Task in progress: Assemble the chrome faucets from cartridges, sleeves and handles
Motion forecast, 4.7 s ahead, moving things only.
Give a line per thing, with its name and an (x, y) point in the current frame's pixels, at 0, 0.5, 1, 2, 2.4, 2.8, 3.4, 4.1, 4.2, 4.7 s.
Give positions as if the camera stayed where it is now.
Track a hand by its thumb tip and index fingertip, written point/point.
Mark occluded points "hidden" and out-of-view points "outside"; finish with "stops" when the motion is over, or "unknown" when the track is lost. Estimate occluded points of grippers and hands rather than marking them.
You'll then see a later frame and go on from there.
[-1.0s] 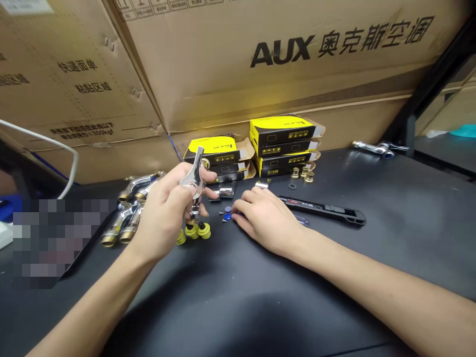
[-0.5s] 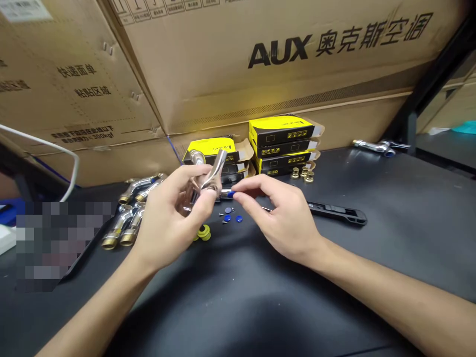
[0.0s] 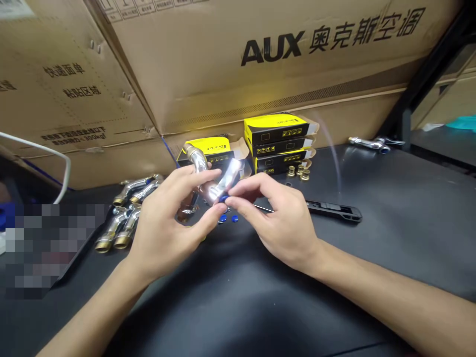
chrome faucet with lever handle: (208, 180) (196, 180) (177, 182) (157, 184) (163, 183) (166, 184) (158, 185) (111, 164) (106, 164) (117, 179)
small blue cap: (224, 198) (206, 202) hidden hidden hidden hidden hidden hidden hidden hidden
left hand: (221, 207)/(221, 174) (209, 205)/(209, 183) unknown
right hand: (227, 201)/(231, 200) (223, 208)/(231, 211) (226, 219)/(241, 224) (230, 214)/(240, 223) (228, 222)/(239, 231) (228, 226)/(238, 235) stops

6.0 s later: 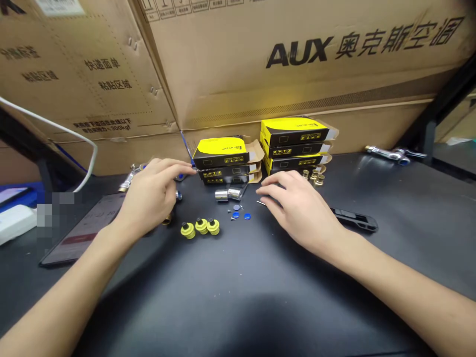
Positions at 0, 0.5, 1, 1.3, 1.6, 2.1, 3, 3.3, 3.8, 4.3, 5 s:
chrome faucet body: (171, 208) (169, 202) (181, 188) (170, 177) (164, 177) (205, 189) (217, 202) (221, 203) (221, 204) (221, 203) (224, 207)
yellow valve cartridge: (213, 227) (213, 227) (213, 227) (213, 227) (216, 230) (240, 190) (241, 207) (242, 210) (242, 210) (241, 210) (243, 216)
left hand: (179, 176)/(193, 176) (182, 194)/(170, 190) (185, 201)/(177, 198) (184, 192)/(186, 185) (191, 191)/(193, 174) (226, 195)/(227, 183) (245, 216)/(234, 201) (244, 218)/(234, 202) (245, 219)/(234, 203) (245, 218)/(234, 204) (248, 221)/(237, 208)
right hand: (264, 198)/(258, 198) (263, 196)/(263, 193) (256, 202)/(255, 195) (228, 227)/(215, 214) (225, 232)/(221, 229) (259, 198)/(258, 193) (251, 212)/(249, 208) (250, 218)/(251, 212) (249, 219)/(249, 211) (248, 216)/(250, 216) (250, 213)/(257, 227)

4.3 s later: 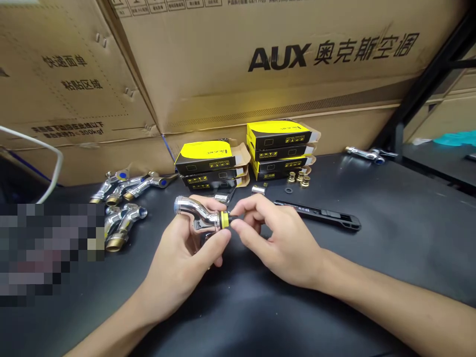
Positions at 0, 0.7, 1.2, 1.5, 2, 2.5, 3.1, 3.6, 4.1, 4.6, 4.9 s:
chrome faucet body: (200, 216) (204, 220) (200, 217) (190, 212) (190, 214) (201, 224) (201, 224) (199, 222) (200, 223) (198, 226) (193, 217)
yellow valve cartridge: (226, 219) (229, 225) (225, 222) (217, 211) (216, 217) (222, 217) (219, 219) hidden hidden hidden (221, 226)
chrome lever handle: (259, 188) (259, 188) (259, 188) (258, 189) (257, 189) (238, 205) (237, 216) (232, 223) (230, 224) (238, 231) (240, 220)
left hand: (230, 228)/(219, 213) (233, 232)/(222, 217) (230, 228)/(220, 214) (223, 214)/(211, 205) (222, 215)/(212, 205) (212, 204)/(219, 210) (206, 202)/(219, 207) (210, 211)/(217, 218) (212, 209)/(215, 220) (218, 225)/(218, 230) (212, 210)/(214, 218)
right hand: (233, 226)/(235, 226) (235, 222)/(243, 237) (230, 220)/(235, 237) (244, 197)/(244, 198) (255, 193)/(256, 186) (239, 221)/(231, 210) (235, 229)/(219, 190) (228, 244)/(222, 211) (227, 235)/(225, 224) (232, 208)/(238, 221) (237, 202)/(245, 216)

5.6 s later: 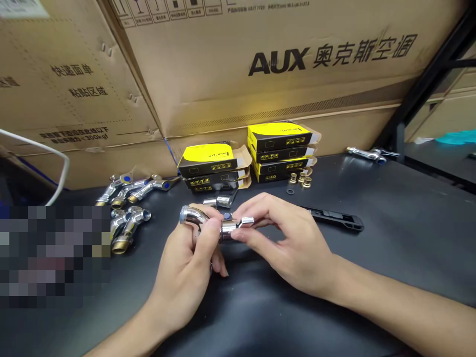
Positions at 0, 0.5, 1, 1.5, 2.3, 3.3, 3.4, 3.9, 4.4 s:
chrome faucet body: (198, 221) (205, 228) (204, 221) (196, 218) (197, 225) (195, 203) (206, 201) (187, 208) (171, 203)
chrome lever handle: (236, 226) (242, 231) (240, 225) (243, 219) (236, 229) (233, 203) (233, 207) (196, 198) (179, 196)
left hand: (219, 213)/(219, 221) (236, 234)/(224, 230) (224, 219)/(223, 227) (215, 212)/(216, 221) (220, 221)/(221, 227) (233, 217)/(172, 196) (223, 213)/(202, 189) (204, 205)/(204, 193) (184, 204)/(197, 189)
right hand: (233, 235)/(241, 231) (231, 220)/(248, 225) (233, 216)/(247, 222) (239, 205)/(254, 218) (228, 237)/(248, 234) (243, 205)/(238, 203) (238, 215)/(242, 207) (250, 197)/(254, 208) (267, 204)/(270, 209)

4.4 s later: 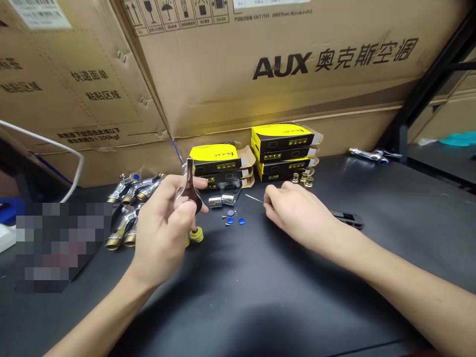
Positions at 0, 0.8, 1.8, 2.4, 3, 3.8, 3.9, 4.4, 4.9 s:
chrome faucet body: (182, 197) (188, 182) (191, 180) (206, 210) (206, 213) (224, 233) (226, 238) (232, 235) (234, 232)
chrome lever handle: (189, 191) (205, 182) (209, 182) (219, 189) (223, 192) (240, 209) (245, 215) (253, 222) (255, 224)
purple-handled screwdriver: (263, 202) (261, 214) (264, 196) (267, 197) (271, 188) (275, 190) (283, 183) (277, 185) (275, 186)
small silver screw: hidden hidden (224, 184) (266, 258) (266, 258) (262, 236) (261, 228) (255, 234) (258, 235)
left hand: (193, 198)/(205, 185) (213, 194)/(206, 178) (214, 195)/(206, 177) (231, 198)/(220, 193) (236, 203)/(226, 196) (252, 216)/(245, 218) (257, 219)/(248, 223) (263, 239)/(251, 225) (267, 245)/(254, 226)
right hand: (270, 202)/(273, 207) (260, 213)/(262, 216) (261, 196)/(259, 198) (262, 199)/(256, 198) (260, 182)/(260, 181) (262, 179)/(264, 180) (271, 166)/(273, 170) (268, 168)/(270, 175) (264, 171)/(268, 178)

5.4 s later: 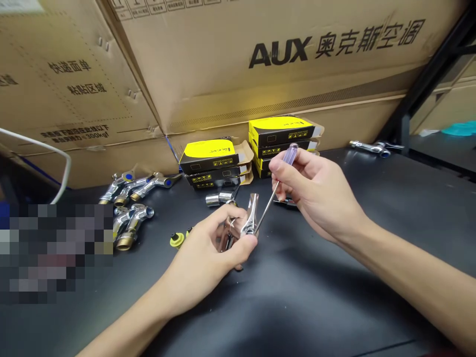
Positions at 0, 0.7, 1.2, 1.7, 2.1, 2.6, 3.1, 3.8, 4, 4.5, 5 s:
chrome faucet body: (230, 233) (225, 236) (222, 225) (223, 225) (223, 223) (171, 185) (168, 177) (178, 181) (177, 180) (181, 184) (174, 178)
chrome lever handle: (250, 220) (239, 211) (231, 199) (235, 201) (236, 201) (197, 181) (194, 180) (202, 185) (202, 184) (205, 187) (207, 189)
purple-handled screwdriver: (279, 179) (288, 183) (304, 186) (307, 191) (298, 199) (268, 195) (254, 200) (252, 206) (251, 204) (254, 207) (249, 211)
small silver screw: (254, 233) (243, 218) (236, 209) (241, 211) (244, 211) hidden hidden hidden hidden hidden hidden
left hand: (261, 234)/(251, 229) (249, 218)/(245, 222) (243, 212)/(235, 206) (247, 217)/(233, 206) (248, 214)/(232, 204) (212, 199)/(196, 178) (202, 193)/(192, 177) (210, 198)/(204, 183) (210, 197)/(202, 181) (208, 200)/(204, 185) (204, 200)/(203, 180)
right hand: (268, 163)/(271, 170) (272, 170)/(289, 172) (281, 187)/(302, 182) (281, 194)/(299, 189) (262, 213)/(303, 183) (254, 207)/(273, 198) (251, 195)/(254, 208) (245, 207)/(251, 215) (245, 204)/(250, 219) (245, 209)/(249, 216) (241, 208)/(245, 225)

